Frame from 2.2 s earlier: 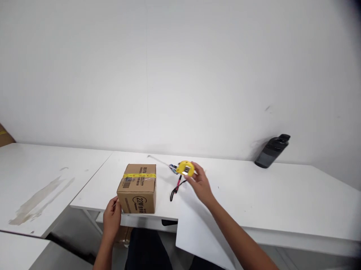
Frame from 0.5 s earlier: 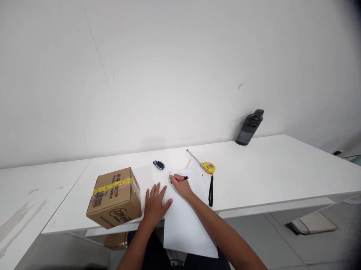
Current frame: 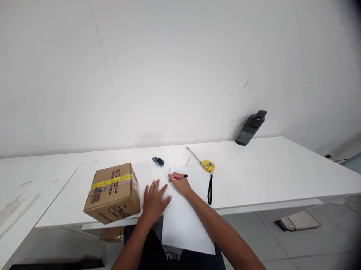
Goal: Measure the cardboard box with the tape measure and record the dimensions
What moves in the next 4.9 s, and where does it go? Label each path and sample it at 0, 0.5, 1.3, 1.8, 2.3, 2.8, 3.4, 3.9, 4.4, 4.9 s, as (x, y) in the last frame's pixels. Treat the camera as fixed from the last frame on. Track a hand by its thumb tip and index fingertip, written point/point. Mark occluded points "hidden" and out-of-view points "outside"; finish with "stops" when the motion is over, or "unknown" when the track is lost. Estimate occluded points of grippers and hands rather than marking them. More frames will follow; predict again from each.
small cardboard box with yellow tape: (113, 193) (113, 193) (113, 193) (113, 193) (113, 193) (113, 193) (127, 199) (125, 200) (128, 199) (127, 195)
yellow tape measure: (208, 166) (208, 166) (208, 166) (208, 166) (208, 166) (203, 168) (136, 184) (140, 186) (142, 190) (124, 226)
red and black pen: (180, 177) (181, 177) (181, 177) (183, 176) (168, 186) stops
white sheet of paper: (186, 208) (186, 208) (186, 208) (186, 208) (187, 212) (176, 225) stops
left hand: (168, 196)/(167, 185) (168, 196)/(167, 185) (168, 196)/(167, 185) (167, 196)/(166, 185) (165, 209)/(169, 202) (78, 210)/(85, 193) (98, 201)/(100, 188) (97, 201)/(101, 187) (99, 205)/(97, 194) (110, 213)/(118, 202)
right hand: (170, 174)/(172, 182) (171, 173)/(174, 182) (171, 174)/(176, 181) (173, 173)/(176, 181) (186, 172)/(180, 163) (204, 169)/(207, 166) (148, 184)/(138, 172) (153, 185)/(140, 174) (150, 190)/(141, 177) (136, 223)/(123, 215)

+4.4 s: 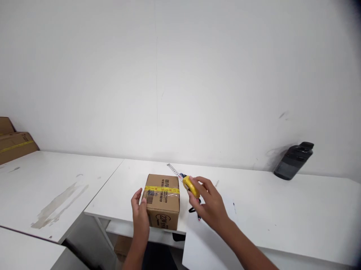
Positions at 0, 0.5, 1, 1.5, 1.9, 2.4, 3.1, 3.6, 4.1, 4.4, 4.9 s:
small cardboard box with yellow tape: (162, 201) (165, 195) (159, 196) (144, 198) (145, 199) (144, 195) stops
yellow tape measure: (191, 187) (177, 211) (193, 196) (167, 183) (168, 184) (249, 193) stops
red and black pen: (199, 201) (199, 201) (199, 201) (199, 201) (199, 201) (199, 201) (199, 201) (202, 207) (211, 201) (219, 200) (214, 198)
white sheet of paper: (212, 236) (212, 236) (212, 236) (212, 236) (212, 236) (212, 236) (225, 228) (229, 233) (226, 229) stops
left hand: (143, 197)/(140, 189) (154, 206)/(159, 199) (138, 199)/(142, 194) (124, 209)/(125, 205) (125, 209)/(126, 206) (148, 242)/(145, 231) (204, 241)/(204, 223) (202, 228)/(203, 215) stops
right hand: (192, 192)/(189, 177) (179, 218)/(177, 202) (197, 207)/(199, 191) (173, 188)/(167, 176) (172, 189)/(166, 177) (251, 190)/(254, 189) (215, 195)/(205, 189) (201, 197)/(194, 195) (202, 196)/(200, 192) (203, 192)/(203, 200) (200, 196)/(206, 205)

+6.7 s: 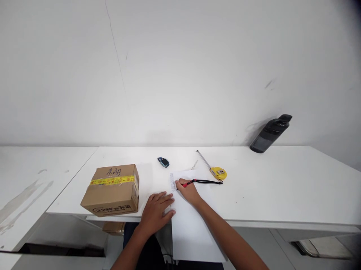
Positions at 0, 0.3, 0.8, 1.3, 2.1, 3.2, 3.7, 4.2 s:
small cardboard box with yellow tape: (112, 190) (112, 190) (112, 190) (118, 193) (146, 188) (119, 199) (125, 190) (125, 190)
yellow tape measure: (219, 173) (219, 173) (217, 174) (154, 174) (149, 200) (146, 191) (156, 175) (228, 173)
red and black pen: (187, 184) (183, 187) (159, 178) stops
left hand: (173, 211)/(176, 201) (172, 211)/(174, 201) (146, 240)/(153, 234) (95, 207)/(98, 196) (132, 214)/(130, 210) (91, 211)/(99, 206) (98, 210)/(106, 201) (167, 237)/(172, 226)
right hand: (176, 182)/(183, 189) (178, 179)/(176, 180) (216, 174)/(221, 178) (160, 179)/(167, 165) (157, 199)/(157, 193) (157, 189)/(160, 171) (168, 175)/(173, 160) (231, 174)/(233, 173)

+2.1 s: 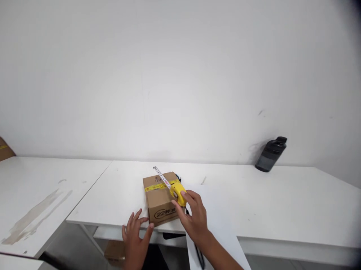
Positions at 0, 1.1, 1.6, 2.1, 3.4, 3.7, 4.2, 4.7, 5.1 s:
small cardboard box with yellow tape: (162, 198) (141, 204) (145, 198) stops
yellow tape measure: (178, 194) (175, 189) (182, 178) (239, 188) (235, 187) stops
red and black pen: (175, 188) (175, 188) (175, 188) (175, 188) (201, 198) stops
left hand: (150, 222)/(147, 219) (118, 212)/(122, 210) (122, 213)/(126, 207) (186, 247)/(189, 235) (186, 211)/(181, 197) stops
right hand: (179, 201)/(181, 192) (178, 193)/(178, 179) (186, 182)/(189, 170) (243, 190)/(245, 190) (190, 191)/(190, 202) (189, 194)/(191, 204) (190, 194)/(192, 204) (192, 193)/(195, 204) (193, 193)/(196, 203)

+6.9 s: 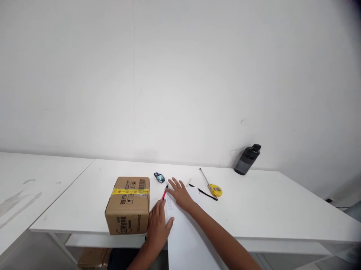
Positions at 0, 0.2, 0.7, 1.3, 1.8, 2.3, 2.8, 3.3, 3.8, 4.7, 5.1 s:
small cardboard box with yellow tape: (129, 205) (129, 205) (129, 205) (129, 205) (129, 205) (129, 205) (132, 207) (136, 206) (139, 200) (122, 188) (118, 194)
yellow tape measure: (215, 191) (215, 191) (215, 191) (215, 191) (215, 191) (211, 190) (157, 194) (165, 197) (169, 191) (166, 187) (141, 182)
red and black pen: (165, 194) (172, 202) (175, 198) (186, 189) (183, 188) (188, 202) stops
left hand: (168, 217)/(165, 201) (168, 217)/(165, 201) (168, 217)/(165, 201) (169, 249)/(172, 234) (170, 243)/(174, 227) (107, 226)/(96, 211) (120, 223)/(109, 210) (125, 227)/(114, 215) (128, 223)/(113, 212) (113, 187)/(111, 179) (95, 190)/(100, 189)
right hand: (178, 194)/(167, 189) (179, 195)/(170, 192) (182, 195)/(175, 196) (187, 195)/(188, 194) (180, 197)/(182, 191) (210, 190)/(215, 187) (163, 197)/(152, 195) (164, 201)/(160, 190) (174, 201)/(166, 189) (166, 194)/(168, 179) (147, 189)/(140, 176)

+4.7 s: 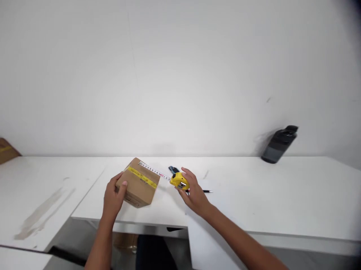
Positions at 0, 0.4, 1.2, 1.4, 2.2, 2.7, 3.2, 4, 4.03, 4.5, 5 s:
yellow tape measure: (179, 181) (153, 177) (227, 182) stops
red and black pen: (206, 191) (206, 191) (206, 191) (198, 181) (206, 184) (201, 187) (203, 188) (206, 188) (205, 188) (207, 188) (177, 194)
left hand: (129, 183)/(126, 175) (114, 186)/(118, 184) (191, 218)/(193, 204) stops
right hand: (180, 186)/(180, 173) (160, 183)/(152, 171) (208, 185)/(207, 181) (202, 183)/(202, 185) (195, 185)/(194, 196) (192, 189)/(192, 199) (193, 188)/(193, 198) (195, 188)/(195, 197) (195, 187)/(195, 197) (196, 187)/(196, 197) (211, 182)/(207, 175)

